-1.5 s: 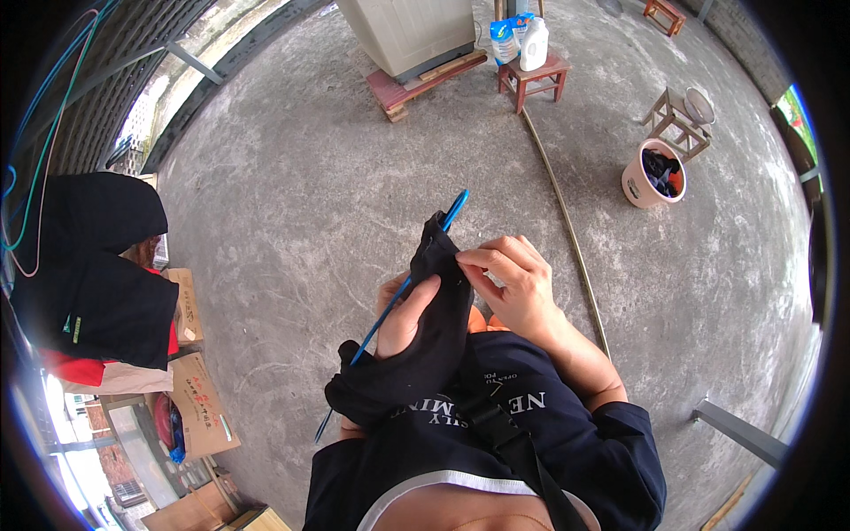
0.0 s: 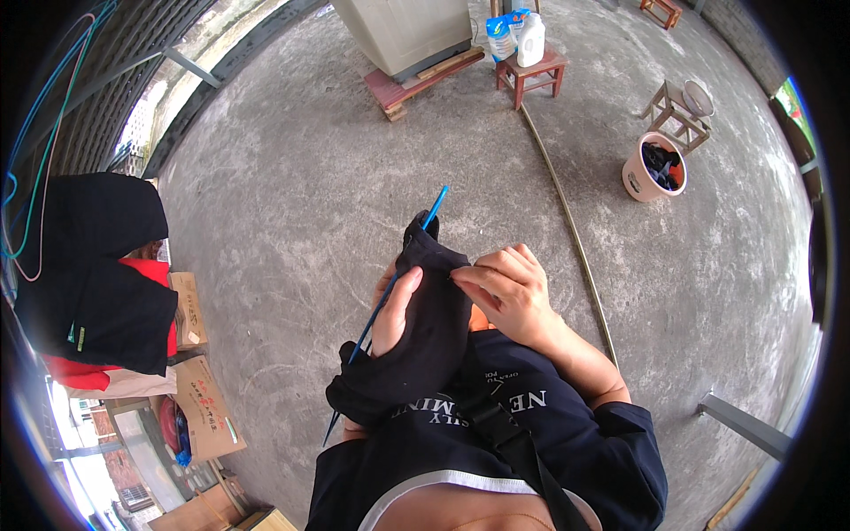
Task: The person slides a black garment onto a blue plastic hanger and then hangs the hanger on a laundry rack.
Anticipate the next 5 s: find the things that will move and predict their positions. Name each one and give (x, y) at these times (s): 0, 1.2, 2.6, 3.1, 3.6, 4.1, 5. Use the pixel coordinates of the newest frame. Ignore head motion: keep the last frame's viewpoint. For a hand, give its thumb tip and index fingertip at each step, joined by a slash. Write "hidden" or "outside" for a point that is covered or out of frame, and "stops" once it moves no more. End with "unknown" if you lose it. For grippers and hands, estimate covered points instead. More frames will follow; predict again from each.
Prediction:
black garment: (425, 332) (393, 330) (421, 309) (416, 310) (420, 297) (409, 297) (410, 303)
blue plastic hanger: (385, 299) (391, 198) (399, 271) (396, 282) (339, 379) (346, 376) (349, 382)
left hand: (414, 270)/(425, 257) (381, 264)/(374, 258) (418, 282)/(435, 264) (430, 279)/(442, 259) (433, 283)/(438, 260) (466, 307)/(459, 268) (463, 311)/(454, 275)
right hand: (462, 288)/(458, 273) (545, 246)/(553, 218) (467, 289)/(458, 277) (458, 290)/(450, 280) (494, 263)/(491, 260) (471, 293)/(464, 284) (461, 300)/(451, 289)

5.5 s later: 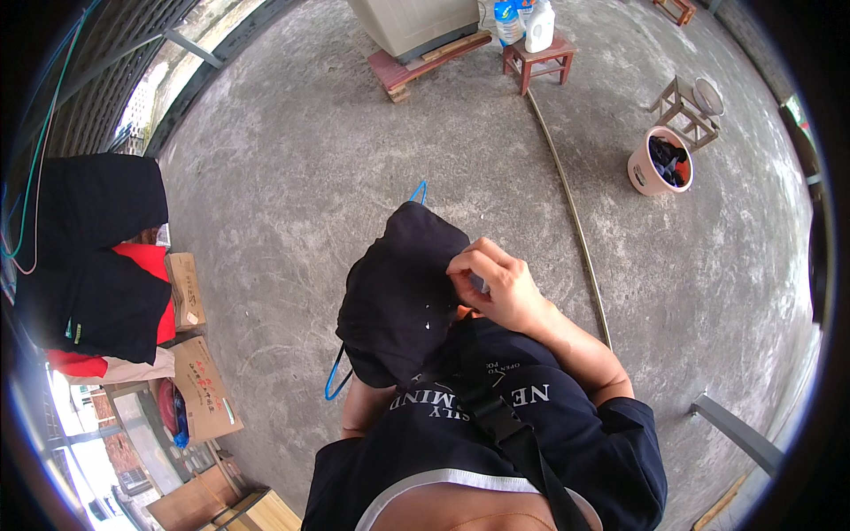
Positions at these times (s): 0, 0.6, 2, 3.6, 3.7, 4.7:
black garment: (401, 292) (401, 283) (383, 288) (381, 291) (381, 290) (369, 272)
blue plastic hanger: (336, 372) (323, 359) (321, 374) (323, 377) (323, 376) (321, 367)
left hand: (454, 301)/(448, 259) (450, 295)/(444, 256) (422, 282)/(410, 247) (439, 285)/(440, 251) (441, 283)/(443, 248) (386, 289)/(353, 247)
right hand: (461, 281)/(457, 273) (468, 276)/(468, 282) (449, 275)/(440, 266) (431, 289)/(423, 285) (432, 289)/(425, 285) (410, 320)/(405, 311)

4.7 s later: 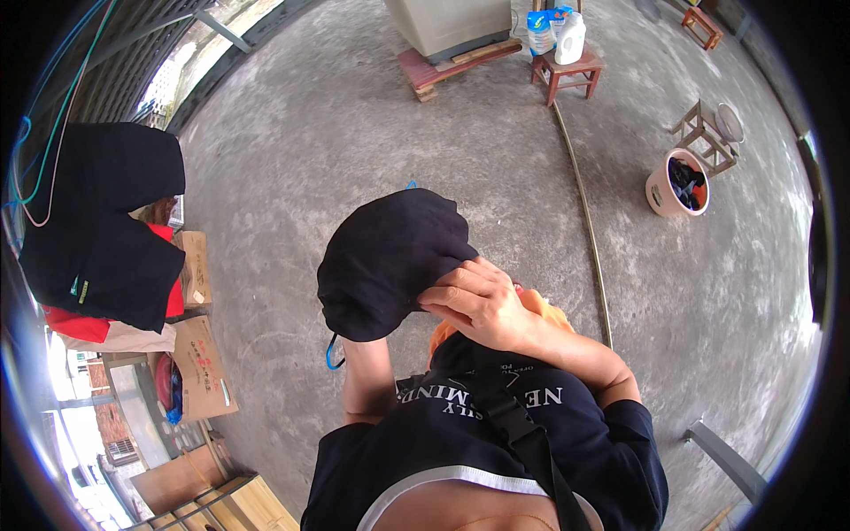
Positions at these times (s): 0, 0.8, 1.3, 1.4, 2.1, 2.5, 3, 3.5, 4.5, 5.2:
black garment: (392, 259) (388, 247) (382, 245) (382, 245) (407, 219) (390, 195) (377, 212) (404, 236) (413, 229) (418, 229)
blue plastic hanger: (332, 350) (332, 344) (329, 345) (332, 345) (334, 302) (455, 133) (427, 157) (508, 198) (497, 194) (509, 191)
left hand: (405, 279)/(377, 233) (399, 255)/(375, 222) (386, 248)/(366, 226) (393, 247)/(372, 223) (363, 230)/(393, 201) (302, 246)/(321, 181) (286, 222)/(307, 175) (383, 262)/(385, 205) (435, 255)/(414, 211) (362, 240)/(350, 203)
right hand: (430, 309)/(427, 299) (450, 274)/(450, 273) (425, 283)/(429, 271) (427, 277)/(427, 270) (504, 223)/(496, 230) (507, 230)/(506, 240) (445, 257)/(447, 236) (441, 223)/(433, 229) (462, 252)/(465, 237) (550, 207)/(538, 220)

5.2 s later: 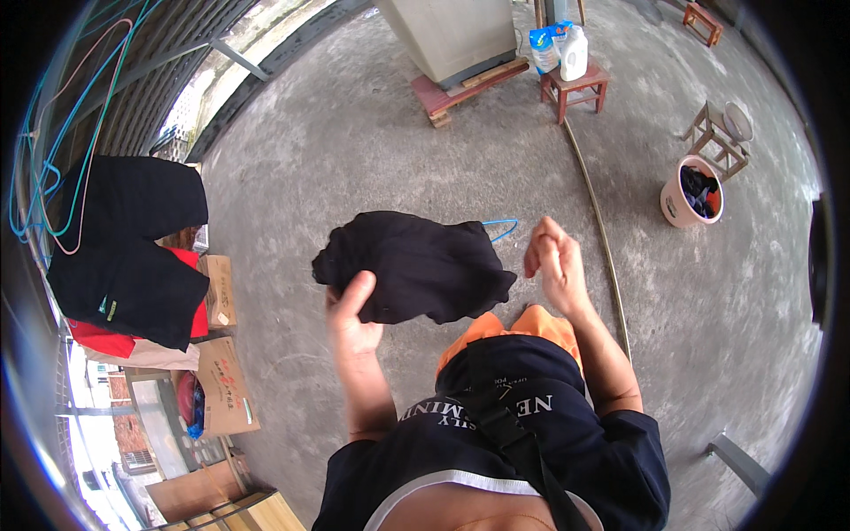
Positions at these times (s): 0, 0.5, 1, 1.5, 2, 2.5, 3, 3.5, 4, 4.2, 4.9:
black garment: (414, 265) (347, 267) (373, 349) (428, 223) (440, 217) (448, 230) (421, 289) (434, 288) (432, 342) (444, 338) (449, 329)
blue plastic hanger: (498, 226) (465, 232) (380, 231) (346, 153) (438, 59) (459, 65) (430, 169) (381, 248) (411, 233) (427, 234) (401, 334)
left hand: (364, 277)/(353, 243) (254, 287)/(265, 246) (277, 361)/(264, 329) (299, 300)/(268, 288) (303, 207)/(273, 201) (340, 272)/(351, 235) (352, 312)/(366, 257) (379, 301)/(381, 271) (348, 351)/(385, 305) (353, 383)/(395, 339) (444, 319)/(446, 297)
right hand: (542, 237)/(531, 250) (498, 283)/(499, 247) (484, 282)/(481, 295) (504, 108)/(512, 113) (581, 84)/(577, 99) (613, 115)/(606, 120) (512, 211)/(510, 224) (470, 257)/(461, 256) (488, 237)/(483, 239) (494, 229)/(488, 231) (483, 255)/(477, 251)

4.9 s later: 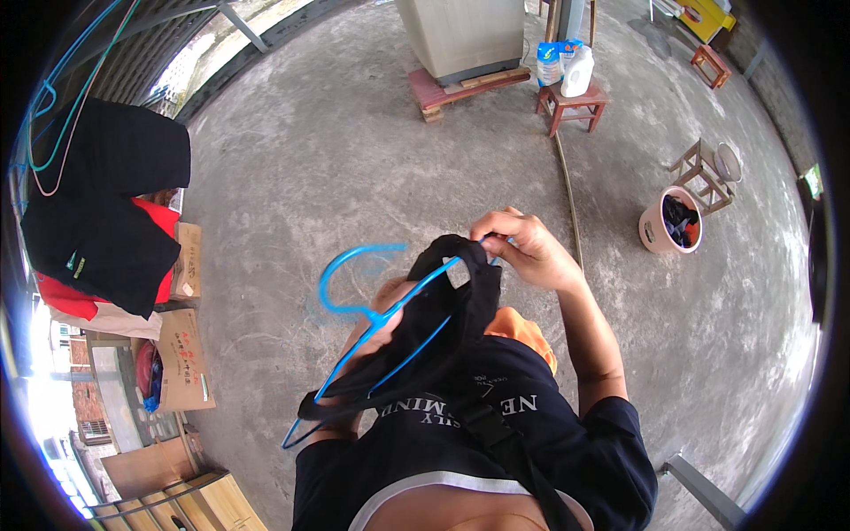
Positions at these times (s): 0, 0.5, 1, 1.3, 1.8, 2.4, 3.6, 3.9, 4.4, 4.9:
black garment: (432, 319) (466, 315) (462, 307) (463, 303) (461, 301) (461, 302) (444, 303) (439, 298) (449, 302) (465, 309)
blue plastic hanger: (382, 319) (393, 296) (393, 288) (393, 287) (390, 287) (384, 286) (375, 294) (372, 294) (372, 290) (395, 283)
left hand: (424, 309)/(429, 287) (452, 347)/(473, 310) (456, 344)/(476, 312) (459, 344)/(479, 303) (453, 338)/(470, 305) (448, 327)/(463, 296) (440, 327)/(454, 291) (445, 327)/(455, 293) (435, 320)/(451, 286) (433, 320)/(462, 294)
right hand: (478, 247)/(473, 242) (485, 276)/(479, 263) (485, 317)/(488, 303) (489, 310)/(489, 301) (485, 312)/(483, 302) (570, 263)/(577, 254) (468, 313)/(466, 306) (457, 319)/(451, 305) (553, 253)/(553, 256) (494, 303)/(487, 286)

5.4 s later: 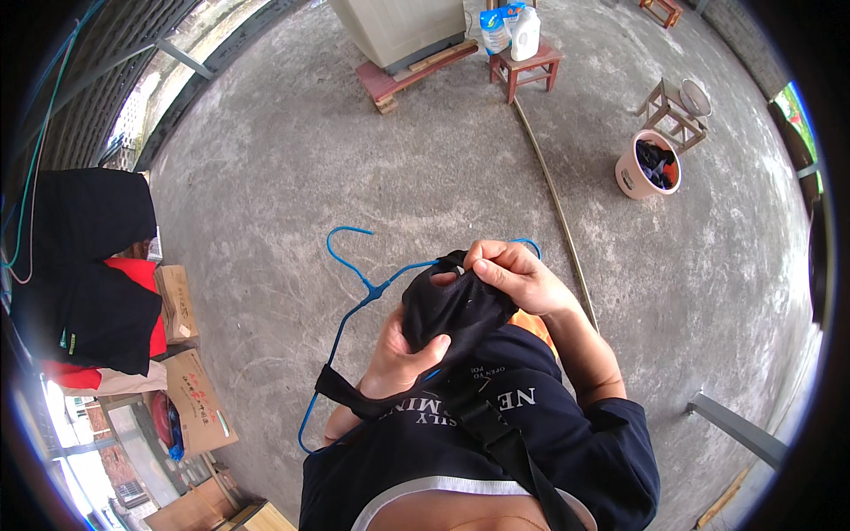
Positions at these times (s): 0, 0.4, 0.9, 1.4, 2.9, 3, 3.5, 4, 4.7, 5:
black garment: (452, 308) (438, 309) (436, 309) (434, 308) (440, 315) (437, 317) (433, 314) (438, 312) (436, 321) (444, 325)
blue plastic hanger: (375, 292) (363, 300) (360, 303) (356, 309) (382, 316) (379, 318) (381, 317) (383, 319) stops
left hand: (450, 340)/(443, 276) (439, 331)/(429, 271) (437, 333)/(427, 273) (433, 330)/(420, 275) (439, 363)/(430, 294) (440, 362)/(429, 295) (437, 361)/(431, 298) (438, 363)/(432, 303) stops
right hand: (474, 267)/(467, 279) (473, 302)/(470, 288) (476, 290)/(477, 285) (483, 296)/(484, 226) (469, 295)/(461, 284) (466, 314)/(456, 301) (463, 324)/(448, 310) (463, 328)/(449, 317) (463, 332)/(453, 323) (473, 297)/(467, 292)

